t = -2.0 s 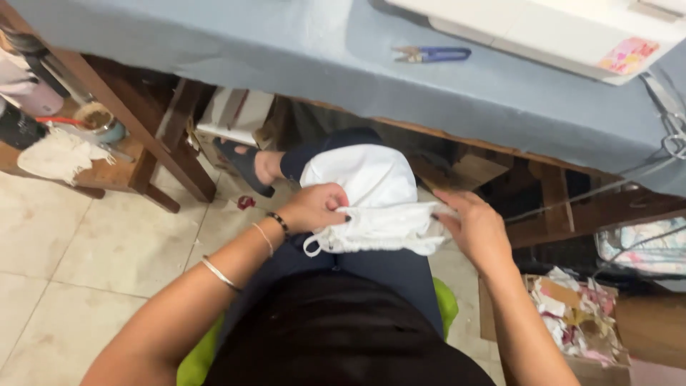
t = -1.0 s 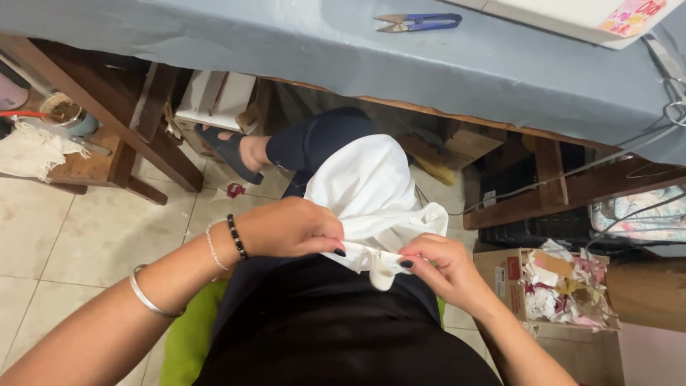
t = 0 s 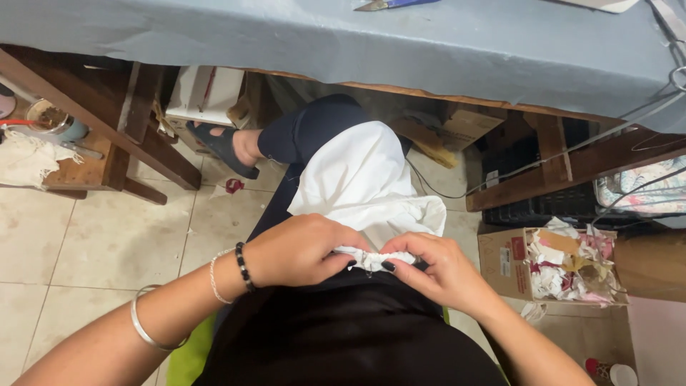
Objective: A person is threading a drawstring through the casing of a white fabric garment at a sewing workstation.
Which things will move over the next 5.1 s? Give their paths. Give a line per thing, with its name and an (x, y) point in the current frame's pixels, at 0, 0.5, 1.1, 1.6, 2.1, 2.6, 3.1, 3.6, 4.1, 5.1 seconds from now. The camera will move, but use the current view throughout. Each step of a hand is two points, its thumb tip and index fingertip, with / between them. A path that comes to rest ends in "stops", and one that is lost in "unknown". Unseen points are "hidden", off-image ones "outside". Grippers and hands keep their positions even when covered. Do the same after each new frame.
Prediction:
left hand: (354, 258)/(368, 250) (354, 254)/(368, 240) (360, 268)/(350, 273) (352, 257)/(357, 251) (358, 267)/(359, 268) (349, 268)/(352, 269) (347, 267)/(357, 273) (357, 272)/(362, 271) (349, 277)/(347, 282) (296, 221)/(312, 210)
right hand: (389, 266)/(383, 256) (385, 264)/(379, 257) (395, 258)/(386, 252) (392, 262)/(382, 258) (385, 263)/(378, 255) (389, 260)/(383, 256) (372, 275)/(368, 272) (377, 275)/(374, 260) (382, 247)/(382, 254) (403, 209)/(398, 203)

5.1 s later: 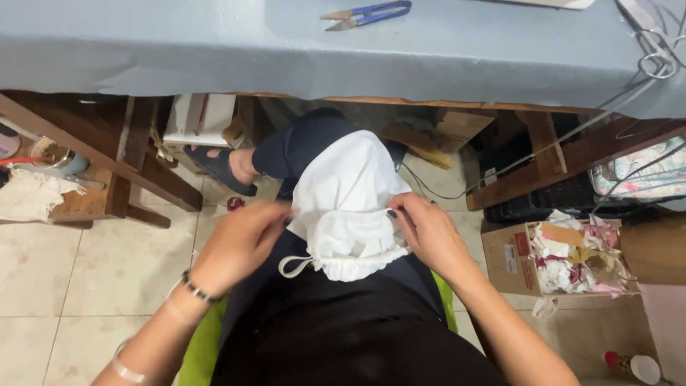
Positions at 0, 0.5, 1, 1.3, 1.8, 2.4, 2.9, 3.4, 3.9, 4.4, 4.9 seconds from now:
white fabric garment with drawstring: (349, 209) (365, 212) (351, 232) (358, 246) (368, 244) (365, 243) (352, 237) (363, 259) (365, 239) (374, 262) (382, 253)
left hand: (287, 236)/(303, 224) (336, 203)/(357, 185) (254, 247)/(258, 235) (360, 242)/(329, 143) (330, 185)/(357, 160) (371, 224)/(373, 218) (289, 212)/(287, 208) (377, 217)/(377, 223) (302, 212)/(278, 223) (377, 217)/(374, 231) (400, 223)/(392, 195)
right hand: (393, 217)/(388, 211) (418, 226)/(424, 197) (419, 172)/(405, 141) (363, 204)/(348, 193) (441, 207)/(445, 186) (397, 232)/(398, 224) (441, 238)/(453, 248) (379, 237)/(392, 192) (455, 227)/(457, 227) (381, 254)/(406, 180) (410, 216)/(427, 215)

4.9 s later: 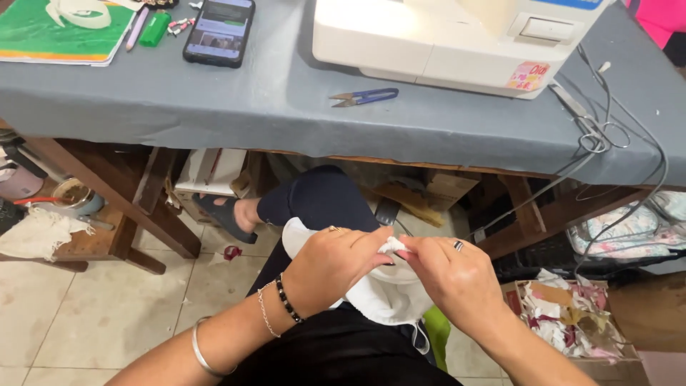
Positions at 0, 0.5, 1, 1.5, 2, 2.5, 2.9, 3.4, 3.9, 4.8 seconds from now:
white fabric garment with drawstring: (377, 285) (374, 270) (380, 278) (367, 289) (353, 271) (366, 287) (374, 272) (359, 271) (361, 267) (369, 262)
left hand: (393, 259)/(386, 235) (307, 233)/(312, 242) (384, 222)/(396, 227) (392, 252)/(378, 253) (291, 213)/(303, 223) (357, 244)/(354, 247) (359, 221)/(361, 225) (283, 243)/(276, 253) (246, 266)/(229, 285) (344, 240)/(346, 241)
right hand: (401, 252)/(416, 252) (454, 251)/(470, 261) (452, 287)/(450, 286) (396, 268)/(401, 251) (447, 281)/(460, 290) (422, 281)/(421, 268) (414, 238)/(406, 219) (465, 248)/(459, 242) (515, 235)/(500, 222) (401, 213)/(400, 203)

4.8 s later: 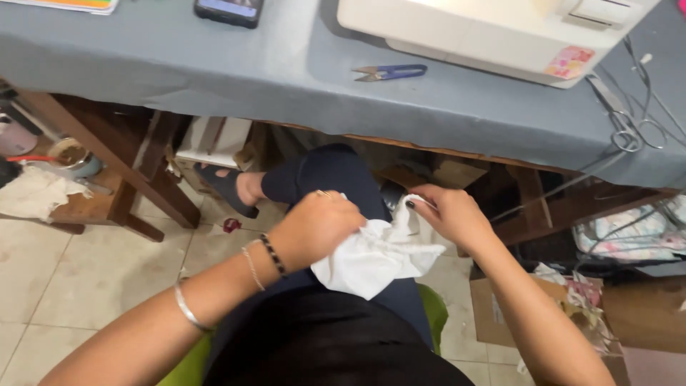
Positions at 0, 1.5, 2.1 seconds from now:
white fabric garment with drawstring: (375, 253) (372, 277) (357, 307)
left hand: (352, 229)/(353, 230) (251, 248)/(259, 277) (377, 289)/(365, 275)
right hand: (411, 204)/(410, 193) (475, 289)/(468, 299) (418, 288)/(394, 287)

